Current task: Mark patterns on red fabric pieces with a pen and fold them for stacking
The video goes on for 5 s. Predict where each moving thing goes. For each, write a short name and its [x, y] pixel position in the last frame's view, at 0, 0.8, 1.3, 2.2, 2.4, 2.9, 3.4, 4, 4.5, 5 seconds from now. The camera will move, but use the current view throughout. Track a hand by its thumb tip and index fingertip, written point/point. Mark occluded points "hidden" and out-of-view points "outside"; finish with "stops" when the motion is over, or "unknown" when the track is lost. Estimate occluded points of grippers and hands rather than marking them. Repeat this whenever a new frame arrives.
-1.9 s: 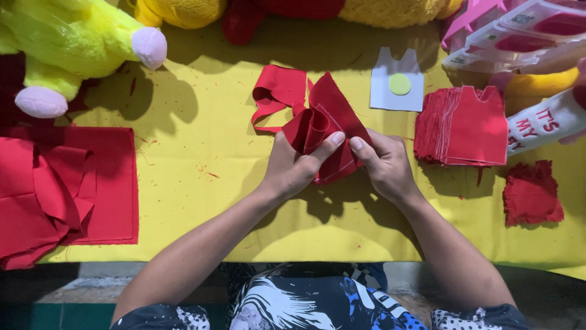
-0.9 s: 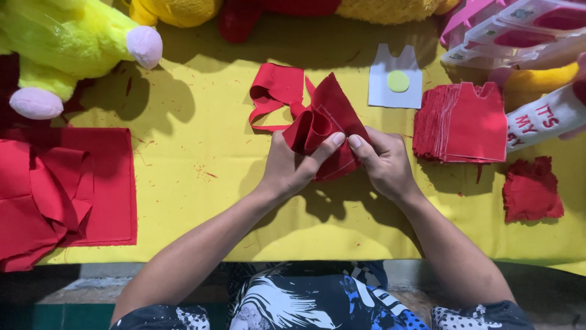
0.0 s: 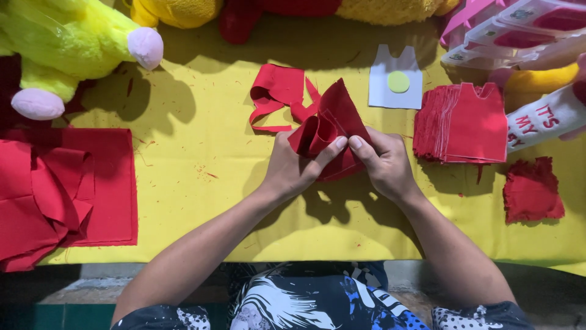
left hand: [346, 144]/[327, 154] [344, 138]/[324, 155] [347, 140]/[329, 157] [346, 142]/[326, 152] [348, 144]/[327, 154] [347, 144]/[325, 155] [345, 138]/[329, 145] [344, 138]/[328, 150] [338, 131]/[327, 145] [342, 124]/[331, 142]
right hand: [354, 137]/[355, 158] [352, 134]/[353, 156] [352, 134]/[354, 156] [354, 136]/[353, 155] [354, 136]/[351, 155] [354, 138]/[354, 159] [352, 140]/[349, 154] [351, 140]/[348, 155] [346, 131]/[341, 146] [347, 130]/[338, 149]

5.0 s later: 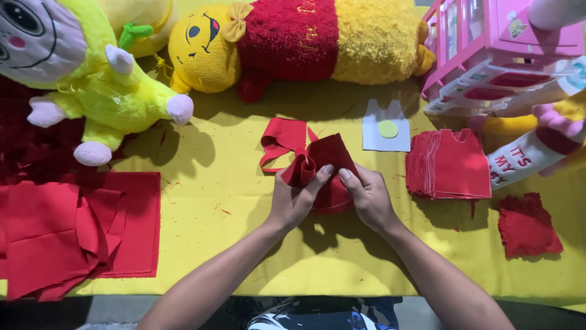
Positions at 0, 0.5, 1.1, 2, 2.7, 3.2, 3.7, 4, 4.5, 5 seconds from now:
left hand: [334, 167]/[327, 182] [333, 165]/[323, 181] [331, 168]/[323, 179] [332, 172]/[323, 184] [333, 175]/[326, 184] [333, 176]/[326, 183] [337, 177]/[327, 188] [337, 179]/[327, 190] [334, 177]/[326, 184] [334, 175]/[325, 191]

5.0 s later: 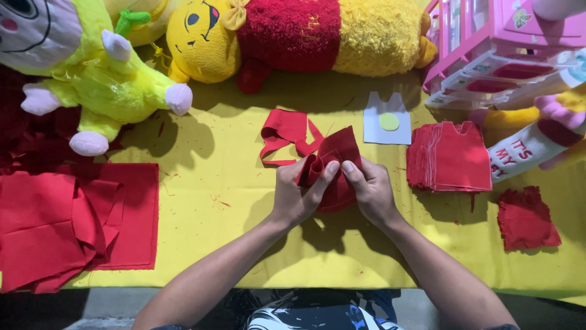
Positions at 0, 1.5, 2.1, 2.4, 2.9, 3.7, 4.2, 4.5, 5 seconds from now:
left hand: [335, 165]/[326, 181] [338, 168]/[330, 177] [339, 169]/[331, 173] [339, 169]/[332, 170] [340, 172]/[336, 158] [341, 173]/[338, 157] [342, 174]/[338, 155] [342, 174]/[339, 156] [333, 163]/[330, 152]

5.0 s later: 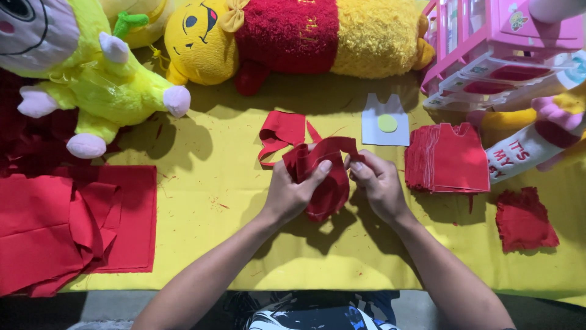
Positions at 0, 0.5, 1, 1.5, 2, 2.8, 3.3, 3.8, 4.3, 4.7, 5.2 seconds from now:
red fabric piece with white pattern lines: [322, 176] [319, 171] [317, 169] stops
small dark thread snips: hidden hidden [385, 164] [385, 167] [353, 169] [356, 173] [357, 174] stops
left hand: [332, 165]/[329, 154] [322, 157]/[314, 144] [317, 154]/[311, 151] [322, 151]/[313, 152] [324, 154]/[317, 157] [339, 165]/[325, 155] stops
right hand: [351, 163]/[346, 174] [368, 153]/[354, 156] [391, 136]/[379, 136] [394, 143]/[384, 131] [345, 168]/[335, 159] [343, 166]/[332, 163] [343, 166]/[335, 164] stops

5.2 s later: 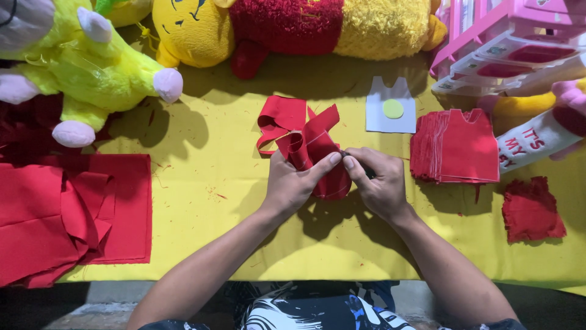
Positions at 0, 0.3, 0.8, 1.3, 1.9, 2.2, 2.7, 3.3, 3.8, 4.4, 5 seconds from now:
left hand: [340, 156]/[325, 142] [339, 159]/[326, 145] [340, 159]/[327, 146] [340, 159]/[330, 151] [337, 159]/[330, 153] [335, 160]/[328, 154] [337, 162]/[330, 155] [336, 161]/[330, 157] [337, 160]/[333, 158] stops

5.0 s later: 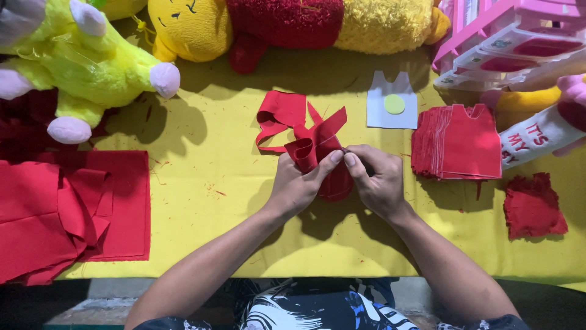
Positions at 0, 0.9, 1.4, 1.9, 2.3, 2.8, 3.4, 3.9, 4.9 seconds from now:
red fabric piece with white pattern lines: [325, 156] [323, 155] [320, 153] [322, 155] [324, 156] [316, 149] [310, 141] [313, 161] [311, 168]
small dark thread snips: [363, 163] [364, 159] [367, 160] [369, 157] [369, 154] [372, 155] [373, 158] [367, 165] [373, 171]
left hand: [342, 157]/[337, 154] [338, 158]/[329, 148] [332, 149]/[321, 144] [336, 157]/[324, 153] [337, 155]/[326, 152] [324, 145]/[319, 146] [322, 138]/[314, 134] [323, 145]/[322, 135] [313, 159]/[308, 123]
right hand: [347, 152]/[338, 155] [351, 158]/[342, 150] [347, 156]/[345, 164] [346, 155]/[345, 158] [347, 150]/[346, 149] [347, 154]/[345, 153] [351, 161]/[351, 164] [357, 176]/[347, 159] [351, 170]/[364, 188]

